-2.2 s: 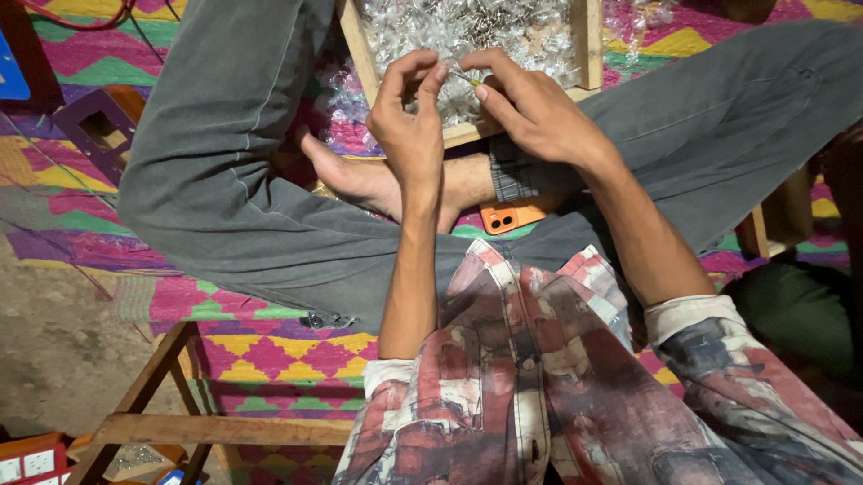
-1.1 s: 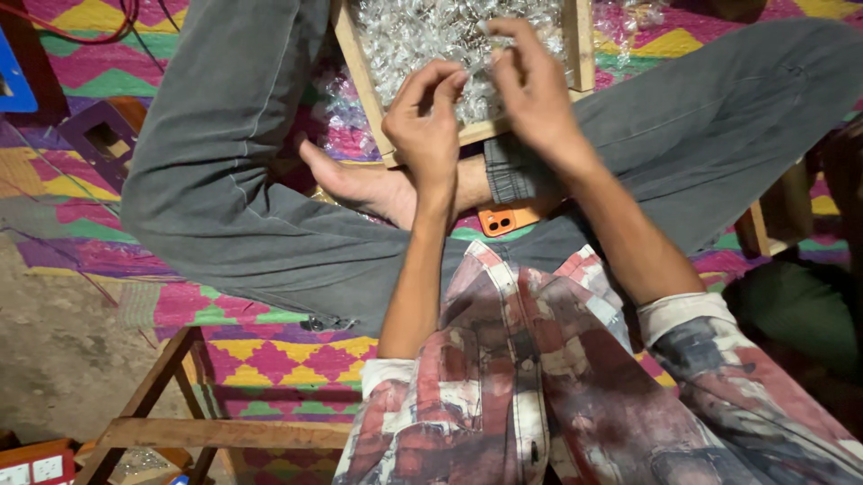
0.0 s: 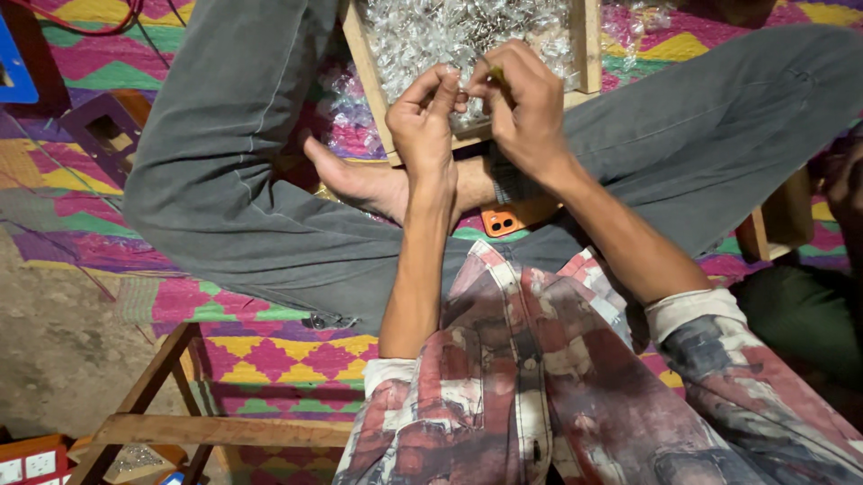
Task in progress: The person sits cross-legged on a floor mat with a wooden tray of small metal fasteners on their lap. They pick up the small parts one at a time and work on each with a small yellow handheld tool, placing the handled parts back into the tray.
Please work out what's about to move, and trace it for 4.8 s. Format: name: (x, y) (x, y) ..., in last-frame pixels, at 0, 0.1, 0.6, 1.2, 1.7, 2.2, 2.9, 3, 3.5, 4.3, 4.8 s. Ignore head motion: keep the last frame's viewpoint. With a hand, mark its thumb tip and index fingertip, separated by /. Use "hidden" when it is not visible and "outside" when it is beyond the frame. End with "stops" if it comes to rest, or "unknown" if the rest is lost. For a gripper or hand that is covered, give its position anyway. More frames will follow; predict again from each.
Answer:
small yellow screwdriver: (498, 75) (490, 84) (478, 107) (515, 79) (515, 72) (537, 44) (543, 46) (553, 39) (537, 46) (472, 80) (509, 63)
small clear plastic part: (454, 73) (453, 75) (453, 89) (468, 81) (470, 81) (463, 73) (406, 75) hidden hidden hidden hidden
small clear plastic part: hidden hidden hidden hidden hidden hidden hidden hidden hidden (429, 68) (471, 66)
left hand: (455, 79)/(452, 69) (452, 80)/(449, 70) (445, 87)/(444, 76) (463, 82)/(453, 77) (469, 84)/(464, 83) (474, 80)/(466, 86) (402, 86)/(399, 80) (370, 86)/(359, 81) (348, 96)/(337, 86) (428, 75)/(422, 72) (470, 73)/(465, 58)
right hand: (490, 78)/(481, 76) (492, 86)/(477, 80) (482, 106)/(469, 99) (485, 83)/(477, 64) (483, 81)/(484, 74) (502, 58)/(501, 59) (502, 51)/(504, 38) (509, 41)/(510, 30) (499, 53)/(499, 44) (448, 99)/(464, 77) (477, 79)/(491, 77)

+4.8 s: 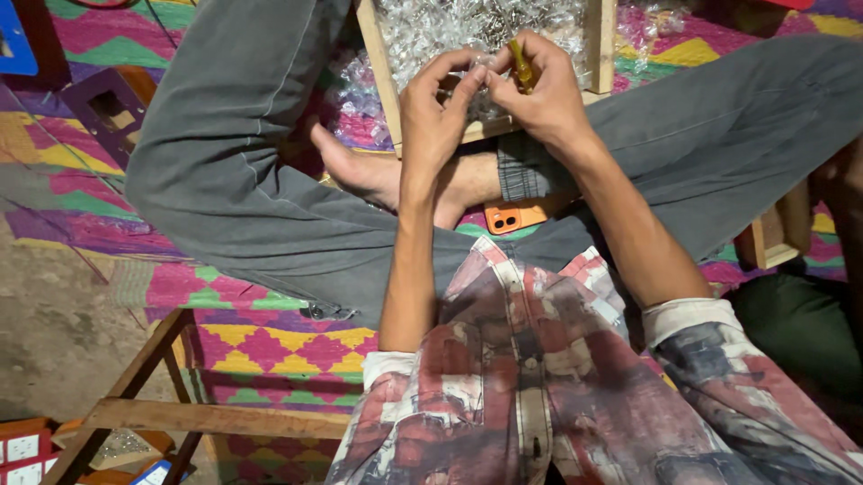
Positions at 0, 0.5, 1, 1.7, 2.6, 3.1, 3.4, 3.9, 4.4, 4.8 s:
small yellow screwdriver: (519, 63) hidden hidden hidden (526, 59) (531, 57) (546, 45) (583, 20) (555, 38) (547, 35)
small clear plastic part: (483, 65) (450, 56) (472, 63) (463, 63) (484, 59) (479, 64) (491, 62) (488, 69) (480, 60) (430, 57)
left hand: (482, 71)/(478, 56) (454, 62)/(446, 51) (463, 68)/(462, 54) (461, 68)/(458, 56) (477, 66)/(475, 59) (477, 64)/(474, 63) (492, 62)/(488, 62) (490, 72)/(493, 72) (480, 63)/(477, 65) (428, 60)/(422, 55)
right hand: (488, 78)/(501, 76) (503, 67)/(492, 53) (491, 80)/(487, 66) (543, 15)/(533, 16) (495, 65)/(503, 61) (499, 58)/(502, 63) (509, 44)/(512, 45) (547, 7)/(549, 13) (516, 40)/(531, 39) (518, 41)/(529, 24)

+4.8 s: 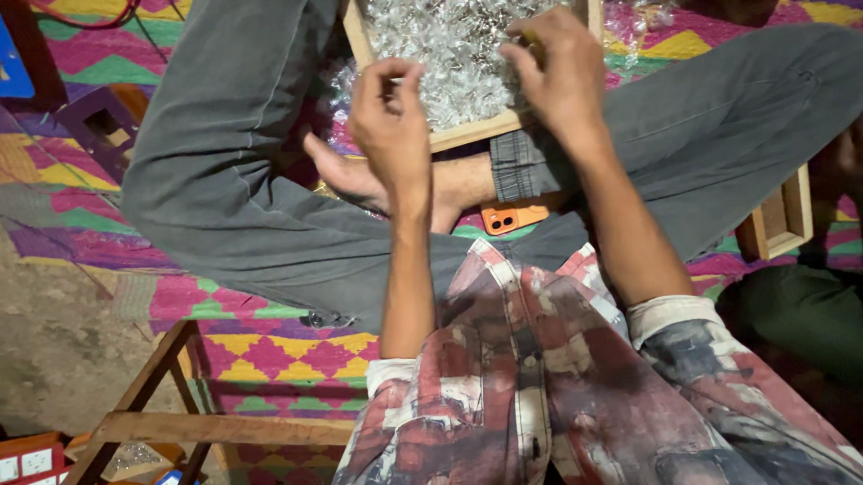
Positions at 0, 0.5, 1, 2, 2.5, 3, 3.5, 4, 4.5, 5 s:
small yellow screwdriver: (531, 40) (511, 43) (513, 58) (527, 52) (473, 67) (514, 58) (505, 64) (495, 70) (506, 52) (505, 55)
small clear plastic part: hidden hidden hidden hidden hidden (474, 61) (451, 56) (456, 55) (459, 58) (471, 54)
left hand: (414, 70)/(409, 66) (386, 72)/(363, 53) (476, 65)/(475, 57) (435, 65)/(431, 63) (350, 87)/(332, 70) (474, 68)/(466, 49) (450, 58)/(449, 54) (454, 57)/(451, 59) (456, 61)/(458, 61) (466, 61)/(463, 57)
right hand: (503, 47)/(513, 30) (493, 49)/(502, 43) (488, 68)/(488, 74) (489, 58)/(492, 60) (462, 90)/(469, 64) (481, 72)/(484, 68) (493, 50)/(478, 36) (461, 92)/(466, 53) (482, 60)/(484, 69) (482, 58)/(483, 69)

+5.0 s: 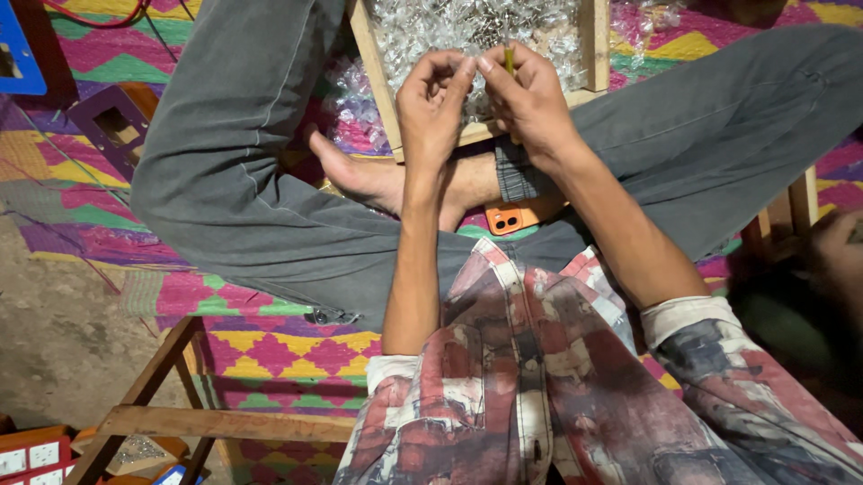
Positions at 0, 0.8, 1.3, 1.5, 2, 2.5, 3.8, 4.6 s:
small clear plastic part: (475, 59) (481, 55) (456, 47) (455, 53) (468, 62) (478, 62) (476, 68) (478, 74)
left hand: (470, 66)/(467, 62) (474, 65)/(472, 59) (457, 59)/(445, 43) (452, 61)/(446, 44) (458, 69)/(462, 53) (457, 72)/(464, 51) (471, 66)/(466, 61) (472, 78)/(477, 66)
right hand: (485, 63)/(486, 74) (495, 53)/(496, 62) (498, 55)/(485, 39) (493, 67)/(485, 33) (486, 78)/(471, 55) (482, 75)/(486, 73) (483, 73)/(495, 67) outside

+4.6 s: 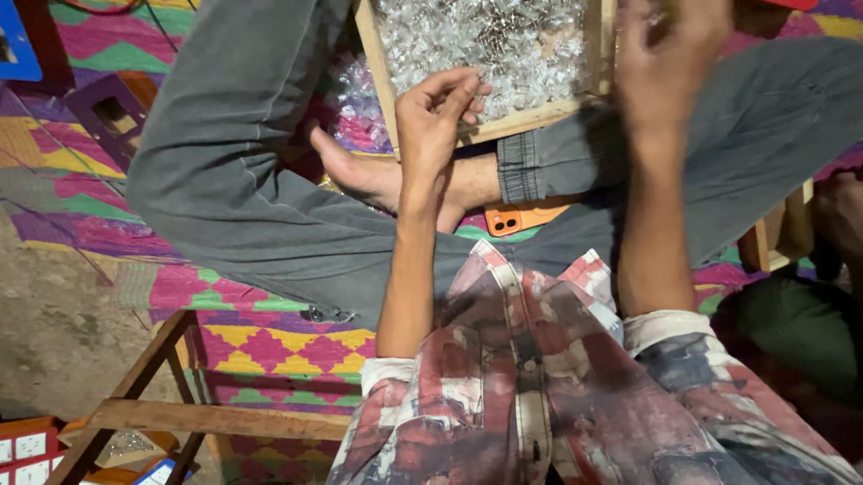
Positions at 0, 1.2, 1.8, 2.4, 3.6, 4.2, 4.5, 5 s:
small yellow screwdriver: hidden (528, 62) (469, 73) (517, 59) (515, 73) hidden hidden hidden
small clear plastic part: (481, 77) (440, 63) hidden hidden hidden hidden hidden hidden
small clear plastic part: hidden hidden hidden (480, 55) (463, 67) (455, 57) (455, 56) (465, 59)
left hand: (475, 81)/(480, 69) (439, 71)/(439, 67) (361, 89)/(337, 62) (478, 68)/(468, 49) (460, 68)/(457, 74) (459, 63)/(452, 61) (457, 65)/(449, 56) (462, 69)/(455, 52)
right hand: (644, 0)/outside (497, 60)/(497, 51) (465, 85)/(461, 62) (483, 60)/(491, 63) (479, 80)/(488, 80) (497, 52)/(481, 52) (491, 79)/(484, 48) (483, 80)/(476, 54)

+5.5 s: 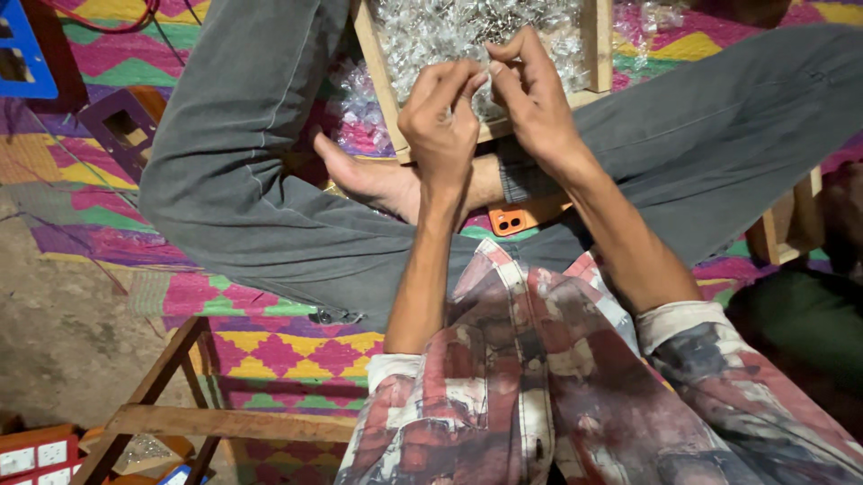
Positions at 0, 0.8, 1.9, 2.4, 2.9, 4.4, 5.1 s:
small yellow screwdriver: hidden hidden hidden (516, 75) (513, 75) (520, 68) (494, 43)
small clear plastic part: (485, 70) (487, 84) (466, 75) (471, 80) (467, 83) (454, 76) hidden
left hand: (470, 80)/(473, 64) (479, 85)/(483, 83) (463, 88)/(470, 78) (465, 81)/(464, 76) (461, 80)/(461, 82) (444, 82)/(434, 84) (422, 72)/(402, 57)
right hand: (492, 65)/(495, 61) (541, 2)/(542, 8) outside (485, 76)/(481, 55) (476, 85)/(480, 77) (490, 67)/(487, 63) (475, 54)/(484, 41)

